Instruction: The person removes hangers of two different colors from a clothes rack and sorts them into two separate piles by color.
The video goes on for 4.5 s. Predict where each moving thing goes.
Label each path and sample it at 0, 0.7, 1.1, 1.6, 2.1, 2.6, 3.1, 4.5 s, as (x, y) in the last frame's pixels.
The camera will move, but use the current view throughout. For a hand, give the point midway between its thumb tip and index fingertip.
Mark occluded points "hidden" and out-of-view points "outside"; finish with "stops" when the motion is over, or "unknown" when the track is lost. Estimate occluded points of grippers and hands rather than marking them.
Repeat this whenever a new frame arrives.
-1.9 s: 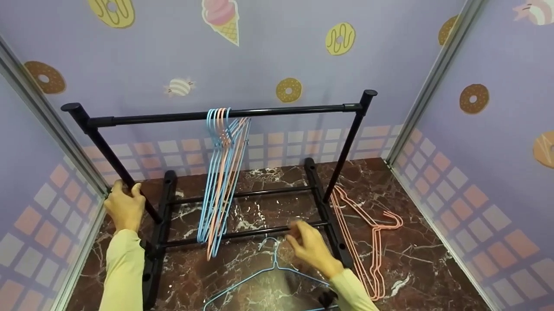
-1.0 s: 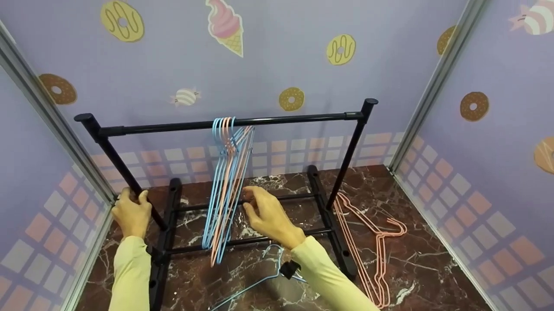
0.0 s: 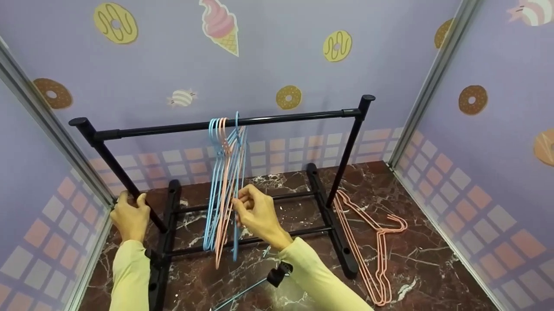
blue wire hanger: (237, 183) (275, 172) (284, 201) (291, 228) (292, 242) (279, 275) (277, 289) (280, 298)
right hand: (233, 197) (283, 205) (309, 232) (325, 241) (324, 245) (322, 267) (316, 276) (313, 269)

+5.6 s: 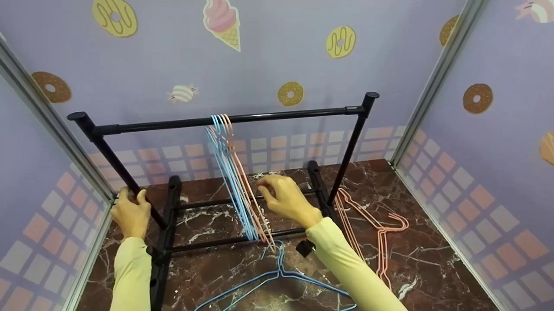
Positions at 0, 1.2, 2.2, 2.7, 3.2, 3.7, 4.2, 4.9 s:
pink wire hanger: (242, 182) (250, 177) (300, 219) (331, 229) (386, 222) (388, 223) (371, 236) (369, 243)
right hand: (255, 184) (255, 181) (314, 238) (352, 258) (397, 259) (398, 246) (384, 243) (384, 253)

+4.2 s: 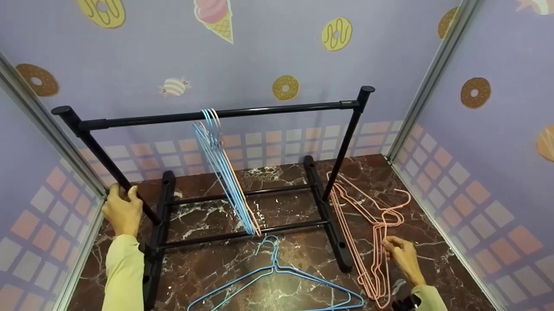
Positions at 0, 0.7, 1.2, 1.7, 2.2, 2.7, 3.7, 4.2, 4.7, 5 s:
pink wire hanger: (234, 177) (234, 177) (234, 177) (234, 177) (234, 177) (234, 177) (235, 176) (241, 169) (278, 181) (307, 201)
right hand: (379, 238) (379, 248) (379, 248) (345, 207) (277, 176) (241, 171) (232, 172) (246, 169) (290, 190) (323, 213)

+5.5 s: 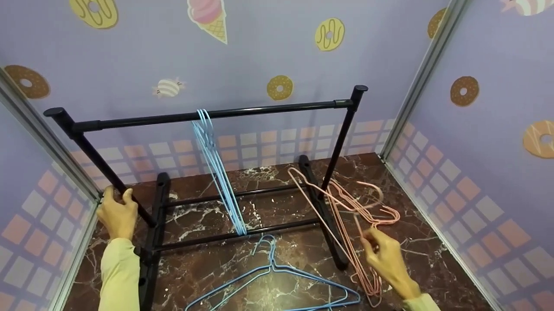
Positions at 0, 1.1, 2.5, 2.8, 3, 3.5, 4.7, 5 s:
pink wire hanger: (341, 228) (366, 233) hidden (359, 232) stops
right hand: (359, 235) (382, 243) unknown

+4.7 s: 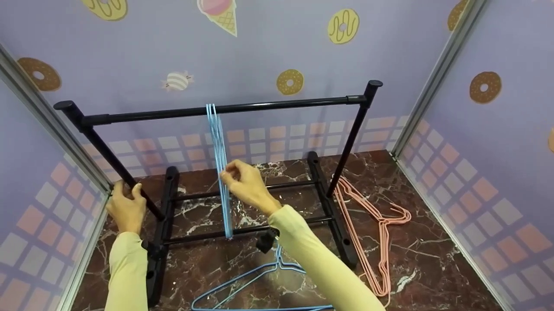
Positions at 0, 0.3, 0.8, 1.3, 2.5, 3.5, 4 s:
blue wire hanger: (223, 171) (229, 175) (260, 173) (296, 189) (276, 287) (281, 290) (279, 291)
right hand: (220, 171) (223, 170) (262, 177) (311, 195) (303, 265) (300, 270) (290, 251)

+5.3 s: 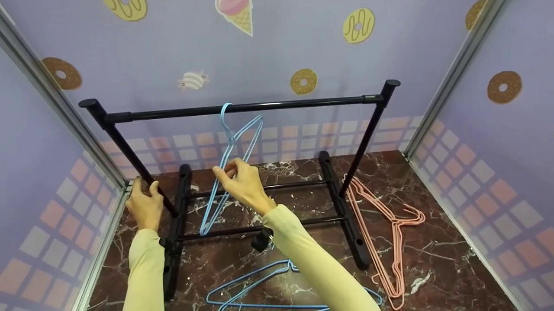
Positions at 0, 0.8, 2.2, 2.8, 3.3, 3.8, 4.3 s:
blue wire hanger: (231, 168) (247, 163) (305, 234) (290, 282) (293, 291) stops
right hand: (217, 167) (238, 165) (331, 227) (319, 259) (317, 269) (317, 270) (306, 223)

